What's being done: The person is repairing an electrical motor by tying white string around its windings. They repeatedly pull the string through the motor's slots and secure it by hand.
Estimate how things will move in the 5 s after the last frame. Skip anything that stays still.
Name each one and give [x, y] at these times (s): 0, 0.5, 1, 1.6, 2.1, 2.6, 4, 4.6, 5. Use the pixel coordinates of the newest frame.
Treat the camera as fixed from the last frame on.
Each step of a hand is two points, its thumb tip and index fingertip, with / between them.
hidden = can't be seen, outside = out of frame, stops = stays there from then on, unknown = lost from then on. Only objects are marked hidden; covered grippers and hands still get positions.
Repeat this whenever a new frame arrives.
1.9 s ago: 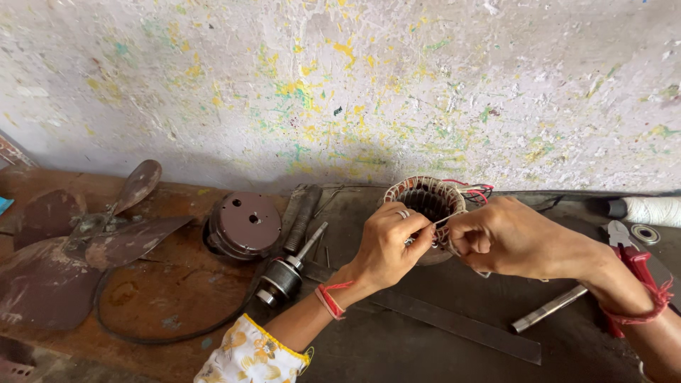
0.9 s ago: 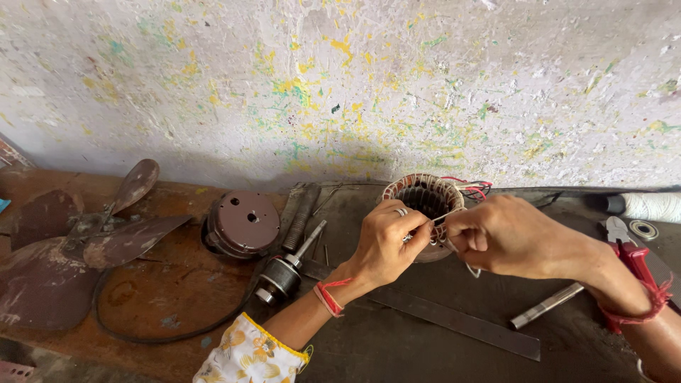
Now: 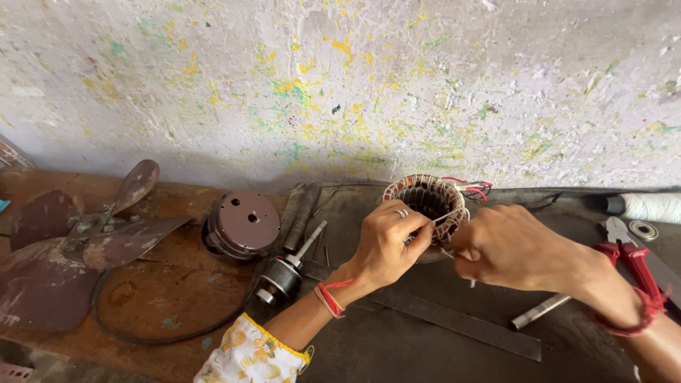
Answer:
white lacing string: [453, 216] [457, 221] [456, 220] [457, 250] [455, 254] [456, 259] [493, 242] [454, 253] [464, 251]
right hand: [463, 261]/[476, 257] [471, 269]/[482, 264] [461, 261]/[472, 252] [445, 244]/[446, 218] [448, 243]/[429, 222] [458, 250]/[427, 218] [519, 173]/[506, 173] [440, 244]/[454, 231] [447, 232]/[447, 227]

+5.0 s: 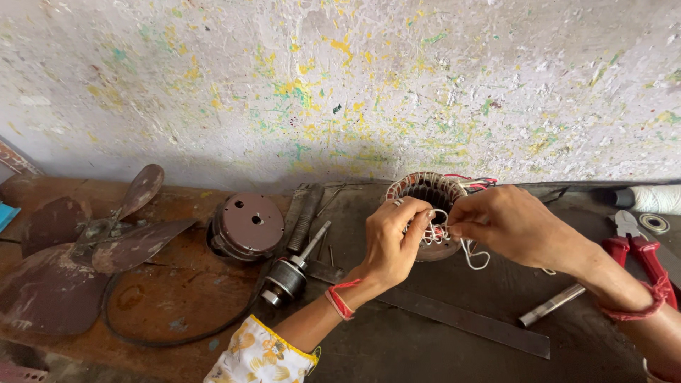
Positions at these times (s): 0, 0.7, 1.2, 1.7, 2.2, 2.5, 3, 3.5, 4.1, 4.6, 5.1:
white lacing string: [467, 248] [465, 246] [468, 218] [437, 241] [465, 234] [462, 227] [475, 191] [502, 196] [499, 219] [501, 212] [468, 185]
left hand: [430, 212]/[430, 212] [439, 214]/[439, 215] [463, 255]/[442, 208] [461, 254]/[439, 206] [460, 260]/[431, 236] [453, 248]/[433, 228] [436, 223]/[436, 222] [436, 220]/[432, 223] [439, 219]/[435, 222] [441, 220]/[438, 221] [445, 211]/[441, 214]
right hand: [449, 230]/[449, 224] [467, 248]/[467, 262] [472, 167]/[472, 190] [418, 260]/[415, 273] [489, 163]/[481, 186] [478, 154]/[472, 174] [517, 151]/[515, 174] [576, 172]/[576, 176] [556, 179]/[558, 170] [557, 152]/[558, 138] [518, 177]/[508, 167]

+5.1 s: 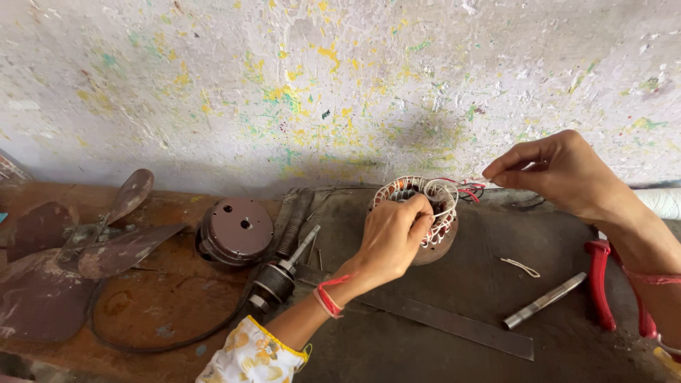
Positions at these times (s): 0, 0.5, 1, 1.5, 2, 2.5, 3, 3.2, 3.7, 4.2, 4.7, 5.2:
white lacing string: [452, 189] [450, 192] [445, 202] [448, 201] [450, 209] [448, 209] [446, 210] [442, 211] [439, 213] stops
right hand: [500, 182]/[491, 172] [507, 163]/[500, 161] [472, 201]/[460, 193] [509, 170]/[502, 155] [464, 248]/[464, 238] [452, 254]/[454, 247] [449, 246]/[454, 244] [443, 246]/[450, 245] [441, 246]/[447, 244] [440, 247]/[452, 234] [441, 234]/[449, 223] [441, 240]/[451, 220]

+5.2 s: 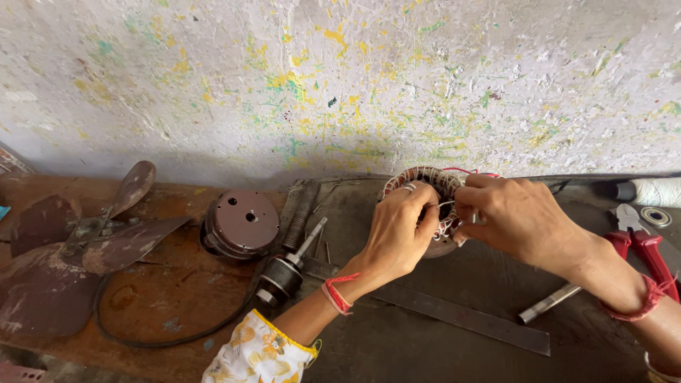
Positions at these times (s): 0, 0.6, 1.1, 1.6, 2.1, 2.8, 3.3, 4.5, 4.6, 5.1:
white lacing string: [448, 204] [464, 229] [457, 233] [449, 222] [448, 222] [445, 220] [489, 206] [463, 219] [458, 223] [472, 220]
right hand: [454, 232]/[465, 211] [462, 253]/[452, 211] [453, 234]/[460, 209] [441, 259]/[437, 222] [434, 255]/[427, 221] [460, 222]/[452, 218] [503, 187]/[498, 183] [468, 247]/[483, 241] [469, 254]/[492, 251] [496, 238]/[490, 252]

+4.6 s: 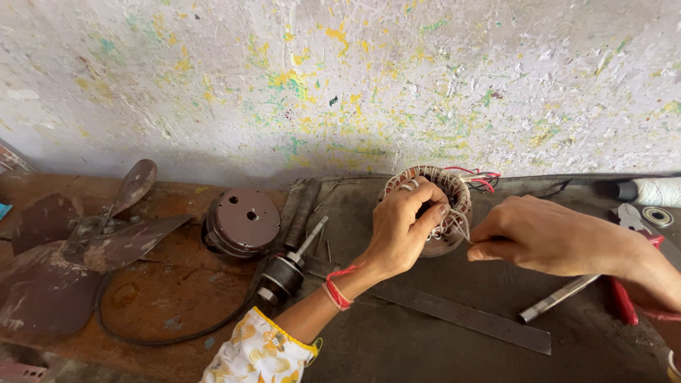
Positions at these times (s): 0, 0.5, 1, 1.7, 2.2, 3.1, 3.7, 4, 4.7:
white lacing string: [461, 222] [475, 220] [460, 211] [474, 215] [446, 242] [477, 202] [468, 219] [466, 222] [457, 220]
left hand: [446, 207]/[441, 207] [446, 207]/[442, 207] [450, 209]/[446, 209] [464, 248]/[449, 202] [466, 252]/[442, 211] [458, 250]/[438, 227] [463, 255]/[443, 222] [459, 254]/[446, 227] [436, 223]/[433, 208]
right hand: [471, 254]/[494, 250] [499, 237]/[492, 251] [482, 159]/[479, 195] [497, 154]/[502, 197] [397, 280]/[417, 304] [497, 136]/[505, 161] [459, 179]/[468, 208] [459, 178]/[469, 207] [471, 174]/[476, 208]

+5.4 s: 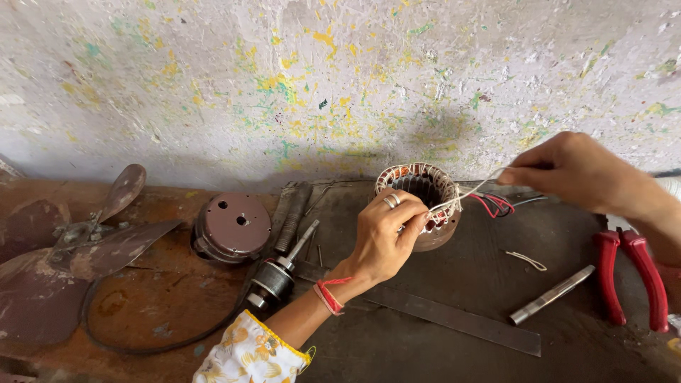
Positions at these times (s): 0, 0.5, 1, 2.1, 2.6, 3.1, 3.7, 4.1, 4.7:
white lacing string: [472, 190] [486, 189] [460, 198] [440, 214] [438, 212] [438, 226] [435, 227] [427, 206] [432, 217]
left hand: [426, 214]/[424, 213] [425, 212]/[420, 215] [424, 213]/[419, 217] [426, 214]/[421, 217] [426, 212]/[422, 214] [420, 207]/[414, 208] stops
right hand: [506, 178]/[507, 178] [551, 154]/[542, 154] [517, 185]/[500, 170] [441, 234]/[450, 228] [448, 235]/[444, 228] [442, 228]/[439, 209] [441, 228]/[431, 206] [444, 233]/[420, 213] [438, 219]/[422, 204]

